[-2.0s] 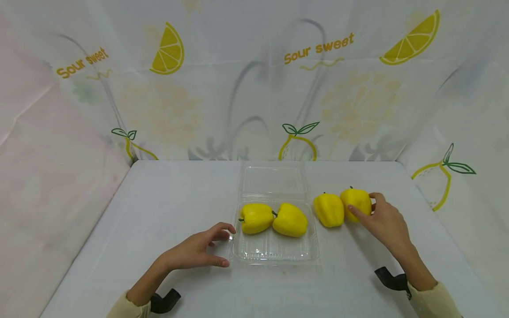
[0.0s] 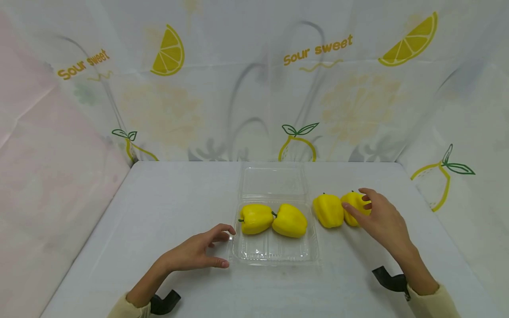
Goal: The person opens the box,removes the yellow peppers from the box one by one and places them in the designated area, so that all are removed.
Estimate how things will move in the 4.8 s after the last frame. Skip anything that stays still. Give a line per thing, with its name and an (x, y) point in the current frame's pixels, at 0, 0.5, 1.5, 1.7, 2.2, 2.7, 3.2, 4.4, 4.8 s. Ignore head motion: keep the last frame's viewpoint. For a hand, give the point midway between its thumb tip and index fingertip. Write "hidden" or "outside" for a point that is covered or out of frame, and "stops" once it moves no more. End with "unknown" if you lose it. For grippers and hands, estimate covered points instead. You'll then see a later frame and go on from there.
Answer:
right hand: (349, 199) (337, 201) (306, 210) (301, 213) (293, 216) (287, 217) (284, 219) (284, 221) (289, 218)

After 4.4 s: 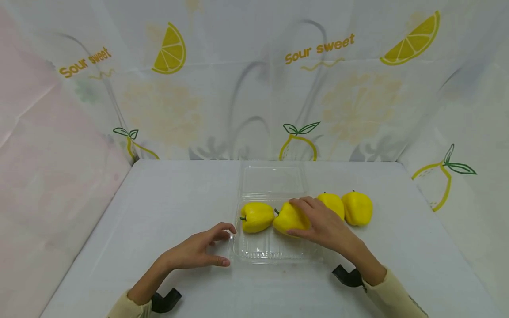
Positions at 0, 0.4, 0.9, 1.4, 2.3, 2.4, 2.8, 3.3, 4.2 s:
yellow bell pepper: (292, 219) (296, 216) (304, 216) (313, 216) (334, 218) (335, 221) (341, 225) (345, 229) (343, 241)
right hand: (285, 220) (290, 217) (298, 215) (308, 214) (331, 216) (333, 218) (338, 221) (343, 227) (339, 235)

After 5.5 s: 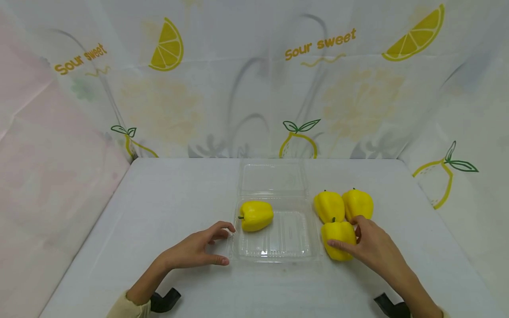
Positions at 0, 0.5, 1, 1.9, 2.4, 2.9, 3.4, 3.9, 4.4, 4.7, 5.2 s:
right hand: (336, 236) (338, 230) (331, 221) (299, 213) (285, 213) (273, 215) (263, 217) (256, 216) stops

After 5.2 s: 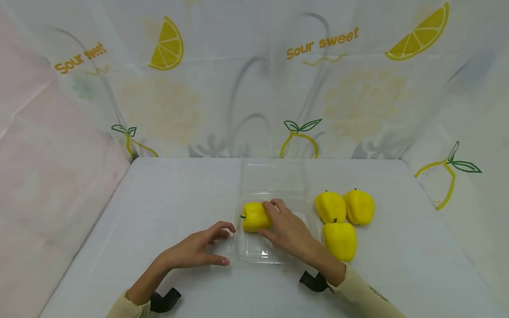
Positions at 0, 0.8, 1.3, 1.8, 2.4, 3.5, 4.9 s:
yellow bell pepper: (258, 217) (260, 218) (265, 218) (278, 217) (298, 214) (331, 213) (367, 230)
right hand: (255, 220) (258, 221) (263, 220) (276, 220) (297, 216) (330, 217) (367, 229)

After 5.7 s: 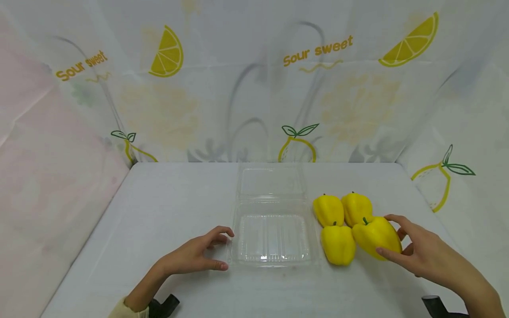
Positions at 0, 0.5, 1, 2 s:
yellow bell pepper: (378, 238) (379, 242) (377, 243) (369, 244)

